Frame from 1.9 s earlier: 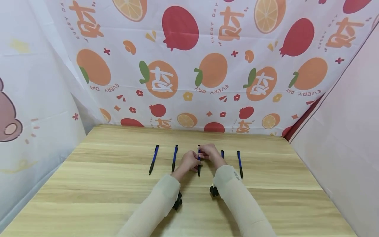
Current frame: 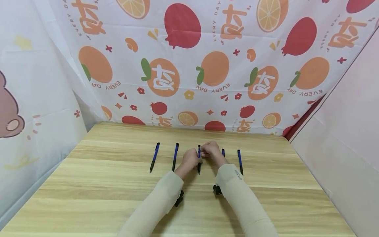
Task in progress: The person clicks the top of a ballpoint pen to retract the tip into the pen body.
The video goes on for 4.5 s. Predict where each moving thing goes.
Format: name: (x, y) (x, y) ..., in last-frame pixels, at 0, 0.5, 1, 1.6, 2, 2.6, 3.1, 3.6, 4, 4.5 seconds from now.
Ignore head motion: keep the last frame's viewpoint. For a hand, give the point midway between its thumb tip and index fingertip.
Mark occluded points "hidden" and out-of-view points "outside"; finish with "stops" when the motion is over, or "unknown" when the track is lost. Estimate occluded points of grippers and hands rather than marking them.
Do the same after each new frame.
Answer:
left hand: (190, 161) (200, 158) (213, 165) (215, 164) (215, 164) (213, 163) stops
right hand: (192, 148) (206, 144) (217, 148) (217, 153) (215, 151) (213, 146) stops

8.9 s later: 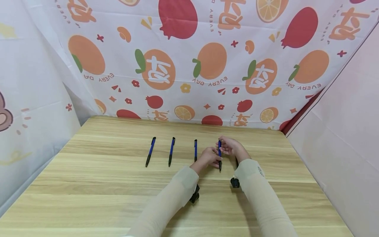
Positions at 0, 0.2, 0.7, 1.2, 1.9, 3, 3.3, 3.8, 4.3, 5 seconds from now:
left hand: (211, 157) (212, 158) (211, 158) (210, 158) (211, 158) (230, 158) (229, 159) (228, 160) (230, 161) (232, 161)
right hand: (208, 142) (209, 144) (209, 146) (209, 145) (211, 146) (230, 147) (232, 149) (230, 149) (229, 146) (228, 142)

